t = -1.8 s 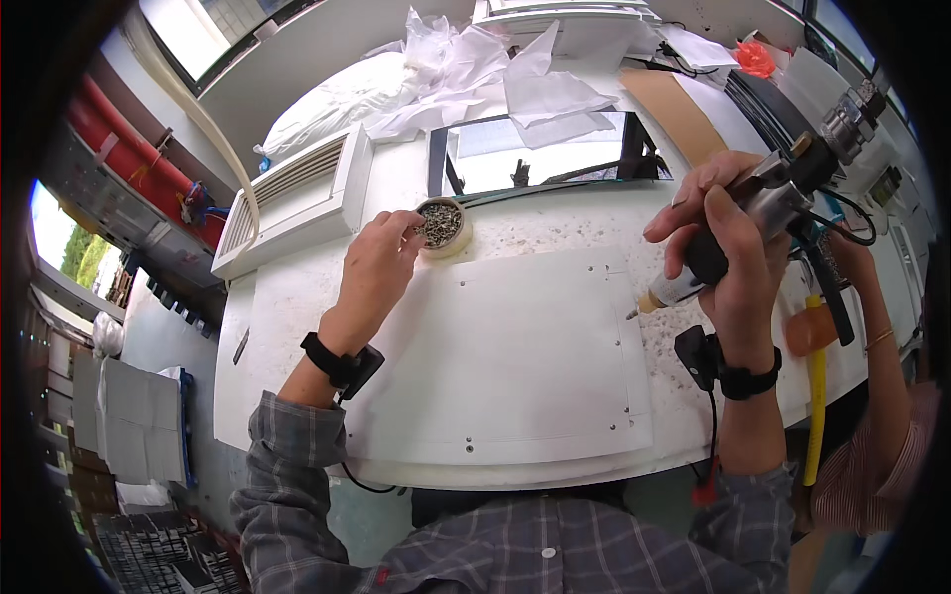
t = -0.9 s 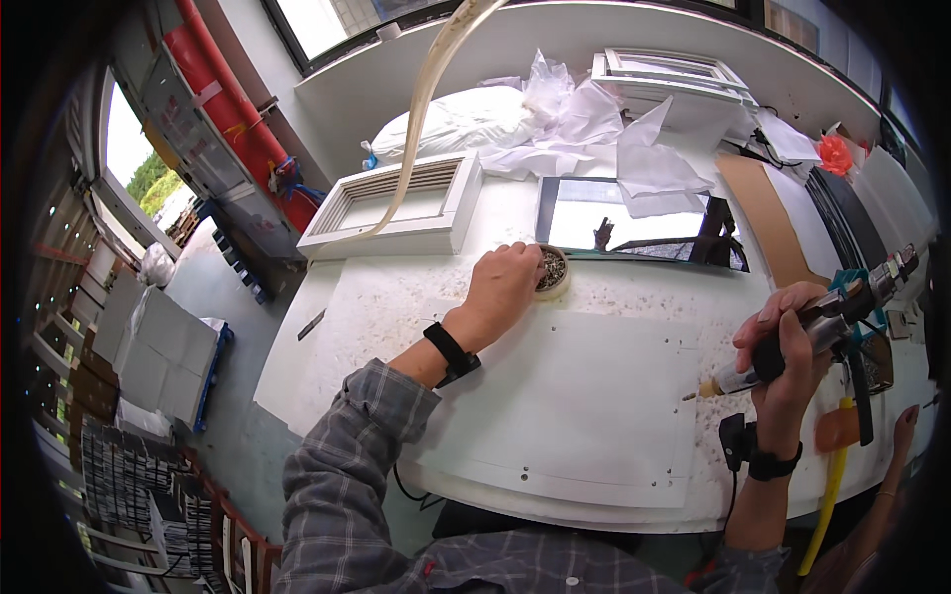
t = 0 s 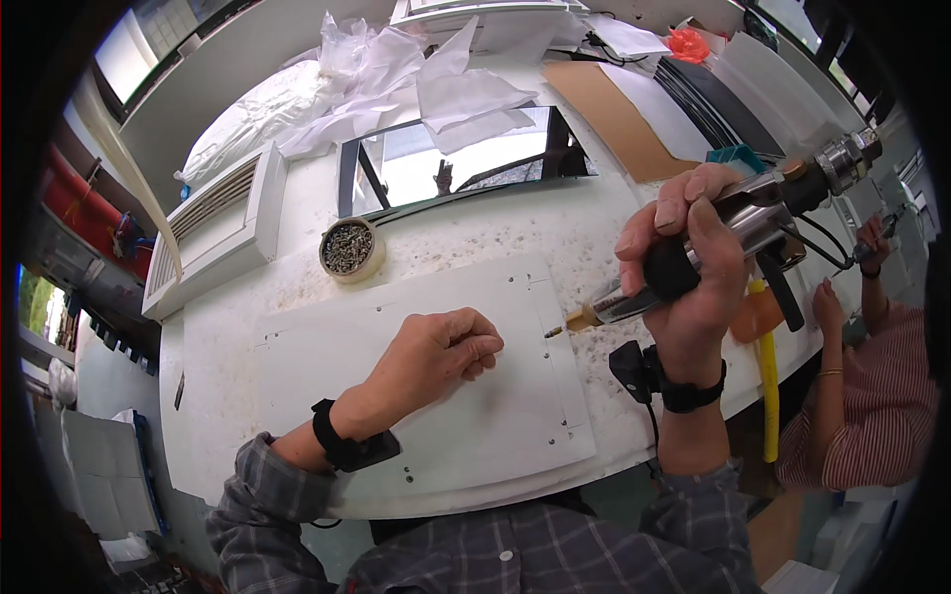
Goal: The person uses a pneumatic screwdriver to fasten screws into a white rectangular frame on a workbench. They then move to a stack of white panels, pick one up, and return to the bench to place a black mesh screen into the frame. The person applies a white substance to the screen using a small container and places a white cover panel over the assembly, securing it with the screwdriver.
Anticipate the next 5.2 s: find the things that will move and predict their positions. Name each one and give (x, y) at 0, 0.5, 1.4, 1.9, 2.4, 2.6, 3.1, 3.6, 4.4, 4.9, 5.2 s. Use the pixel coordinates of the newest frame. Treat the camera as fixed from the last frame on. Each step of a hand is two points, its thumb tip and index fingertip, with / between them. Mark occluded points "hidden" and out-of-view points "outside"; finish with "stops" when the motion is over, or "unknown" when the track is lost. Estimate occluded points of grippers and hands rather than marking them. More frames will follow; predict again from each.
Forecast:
silver pneumatic screwdriver: (724, 233) (707, 244) (685, 245) (683, 251) (616, 174) (611, 170) (600, 174) (546, 186) (601, 233) (478, 359) (234, 414)
small metal screw: (499, 347) (514, 349) (505, 346) (505, 346) (522, 295) (526, 291) (529, 291) (511, 285) hidden hidden hidden
small metal screw: hidden hidden hidden hidden hidden hidden hidden hidden hidden (323, 286) (311, 406)
left hand: (497, 344)/(496, 351) (502, 347)/(499, 345) (495, 342)/(499, 334) (498, 345)/(500, 333) (512, 306)/(515, 288) (509, 303)/(517, 284) (504, 300)/(518, 280) (504, 297)/(514, 271) (357, 242)/(349, 240) (287, 303)/(292, 301) (271, 429)/(272, 416)
right hand: (706, 199)/(689, 192) (715, 197)/(699, 193) (695, 201)/(674, 187) (700, 203)/(671, 189) (560, 142)/(548, 155) (549, 150)/(542, 162) (536, 157)/(534, 167) (485, 187)/(487, 194) (576, 193)/(563, 177) (459, 280)/(451, 255) (189, 359)/(178, 335)

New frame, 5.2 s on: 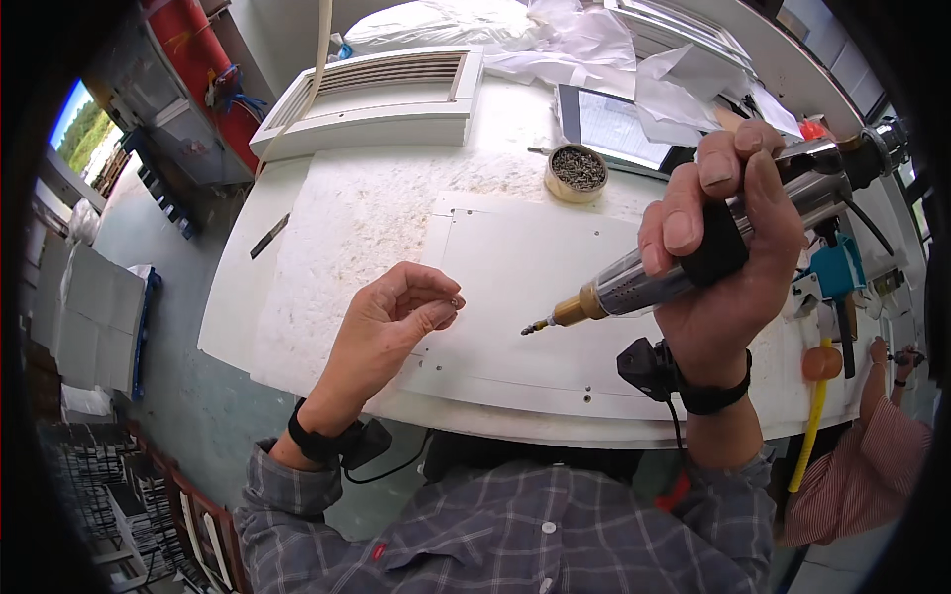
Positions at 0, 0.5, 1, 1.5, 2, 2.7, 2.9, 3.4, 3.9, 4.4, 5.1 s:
silver pneumatic screwdriver: (739, 226) (589, 197) (529, 204) (474, 211) (433, 212) (408, 234) (401, 259) (719, 147) (752, 184) (746, 182) (559, 104)
small metal screw: (456, 303) (463, 343) (462, 340) (457, 340) (454, 339) (428, 350) stops
left hand: (446, 304)/(450, 290) (436, 347)/(433, 320) (426, 350)/(425, 323) (427, 348)/(421, 326) (424, 353)/(421, 328) (418, 362)/(409, 320) (415, 363)/(411, 319) (469, 201)/(475, 184) (580, 179)/(579, 175) (573, 188)/(561, 178) (424, 294)/(428, 278)
right hand: (774, 167)/(733, 136) (586, 112)/(545, 110) (508, 133)/(476, 135) (426, 150)/(423, 145) (353, 219)/(359, 207) (333, 280)/(355, 262) (322, 304)/(340, 294) (678, 94)/(645, 83) (741, 145)/(725, 140) (738, 138)/(721, 136) (538, 48)/(518, 60)

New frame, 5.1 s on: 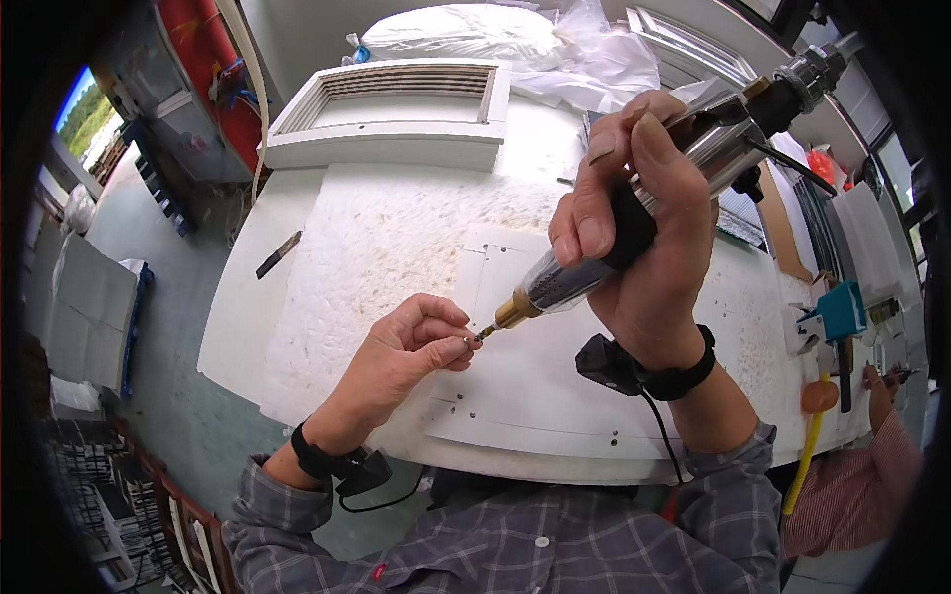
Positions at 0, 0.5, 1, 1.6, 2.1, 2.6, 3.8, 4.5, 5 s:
silver pneumatic screwdriver: (666, 190) (646, 187) (595, 181) (544, 191) (531, 194) (510, 220) (787, 202) (674, 134) (647, 133)
small metal screw: (473, 340) (476, 339) (474, 325) stops
left hand: (460, 340)/(461, 321) (466, 338)/(465, 318) (465, 330)/(469, 308) (461, 328)/(473, 305) (456, 322)/(471, 293) (443, 318)/(457, 280) (589, 196)/(581, 195) (485, 268)/(488, 256) (485, 269)/(486, 254)
right hand: (658, 124)/(623, 125) (637, 124)/(606, 133) (514, 154)/(506, 142) (460, 189)/(453, 183) (446, 198)/(448, 189) (416, 259)/(439, 243) (784, 167)/(758, 156) (663, 71)/(636, 78) (634, 75)/(603, 80)

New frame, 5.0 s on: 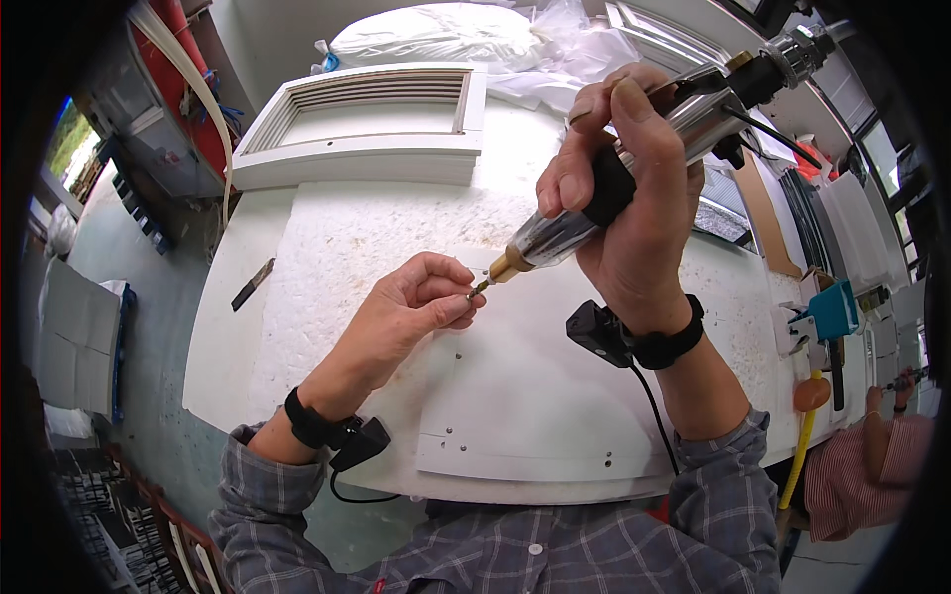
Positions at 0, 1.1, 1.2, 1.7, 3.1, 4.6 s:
silver pneumatic screwdriver: (646, 157) (534, 148) (515, 148) (492, 158) (364, 280) hidden
white framed mirror panel: (591, 368) (591, 368) (591, 368) (591, 368) (608, 371) (691, 563)
small metal screw: (471, 296) (469, 280) (470, 282) (466, 289) (473, 267) hidden
left hand: (466, 298)/(466, 279) (444, 290)/(462, 263) (435, 282)/(450, 245) (421, 277)/(433, 239) (448, 406)/(435, 347) (755, 522)/(748, 478)
right hand: (635, 92)/(597, 95) (465, 130)/(459, 150) (444, 144)/(445, 161) (404, 169)/(422, 185) (713, 400)/(735, 368) (676, 589)/(670, 574)

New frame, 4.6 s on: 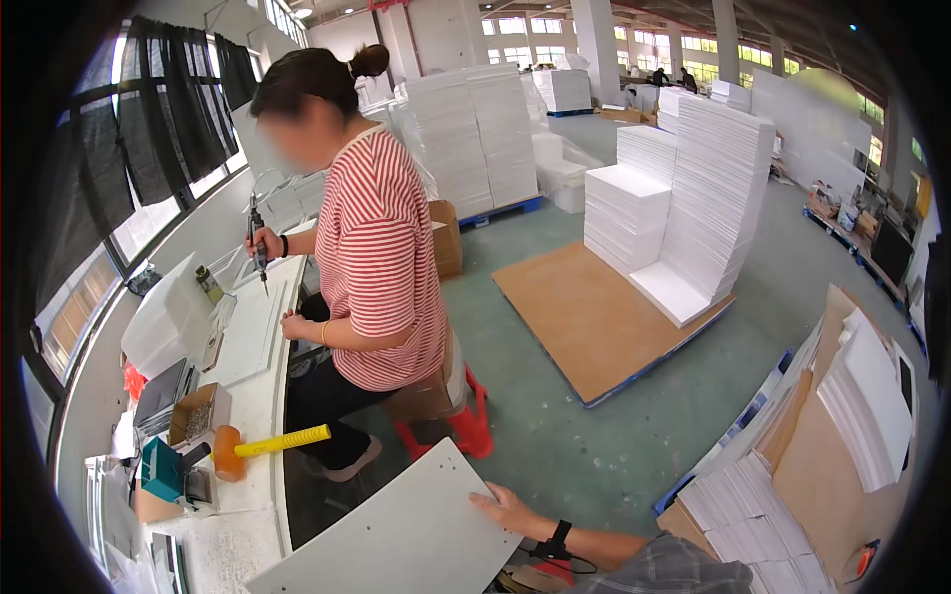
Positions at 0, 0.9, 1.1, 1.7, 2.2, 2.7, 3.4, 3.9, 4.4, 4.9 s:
white framed mirror panel: (409, 538) (516, 512) (525, 509) (547, 480) (599, 408) (645, 341) (645, 290) (651, 261) (682, 254) (702, 258)
left hand: outside/(265, 591) (421, 479)/(415, 484) (455, 480)/(427, 463) (477, 430)/(467, 439) (504, 375)/(505, 369) (538, 316)/(535, 330) (567, 248)/(584, 273) (593, 259)/(600, 268) (648, 243)/(652, 252) (671, 259)/(673, 268)
right hand: (471, 496)/(470, 493) (616, 494)/(606, 497) (624, 507)/(616, 509) (634, 501)/(641, 513) (697, 447)/(709, 449) (757, 325)/(762, 342) (710, 284)/(732, 276) (714, 273)/(712, 239) (750, 293)/(732, 298) (765, 262)/(756, 289)

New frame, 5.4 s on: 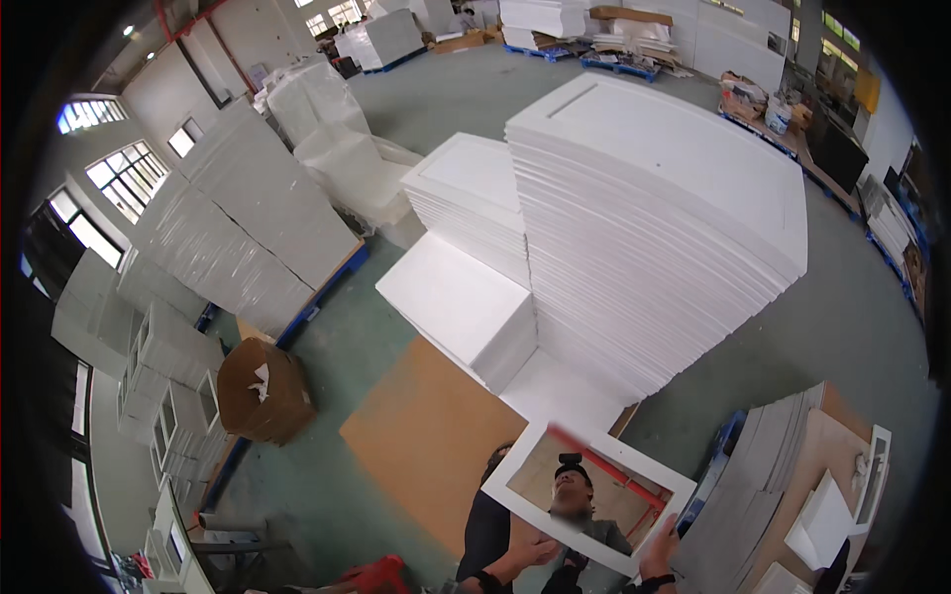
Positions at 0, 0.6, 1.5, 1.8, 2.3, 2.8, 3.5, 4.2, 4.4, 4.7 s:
white framed mirror panel: (587, 493) (572, 433) (559, 409) (560, 411) (562, 407) (559, 404) (559, 404) (559, 404) (559, 404) hidden
left hand: (555, 542)/(558, 546) (586, 535)/(582, 536) (575, 503)/(574, 509) (575, 500)/(575, 505) (583, 506)/(581, 509) (551, 555)/(547, 554) (561, 547)/(560, 547) (609, 537)/(606, 537) (733, 542)/(743, 527) (802, 523)/(821, 508)
right hand: (675, 514)/(656, 520) (630, 454)/(617, 465) (613, 429)/(601, 440) (613, 428)/(605, 437) (605, 426)/(619, 426) (543, 435)/(539, 435) (593, 439)/(593, 450) (660, 551)/(665, 542) outside outside

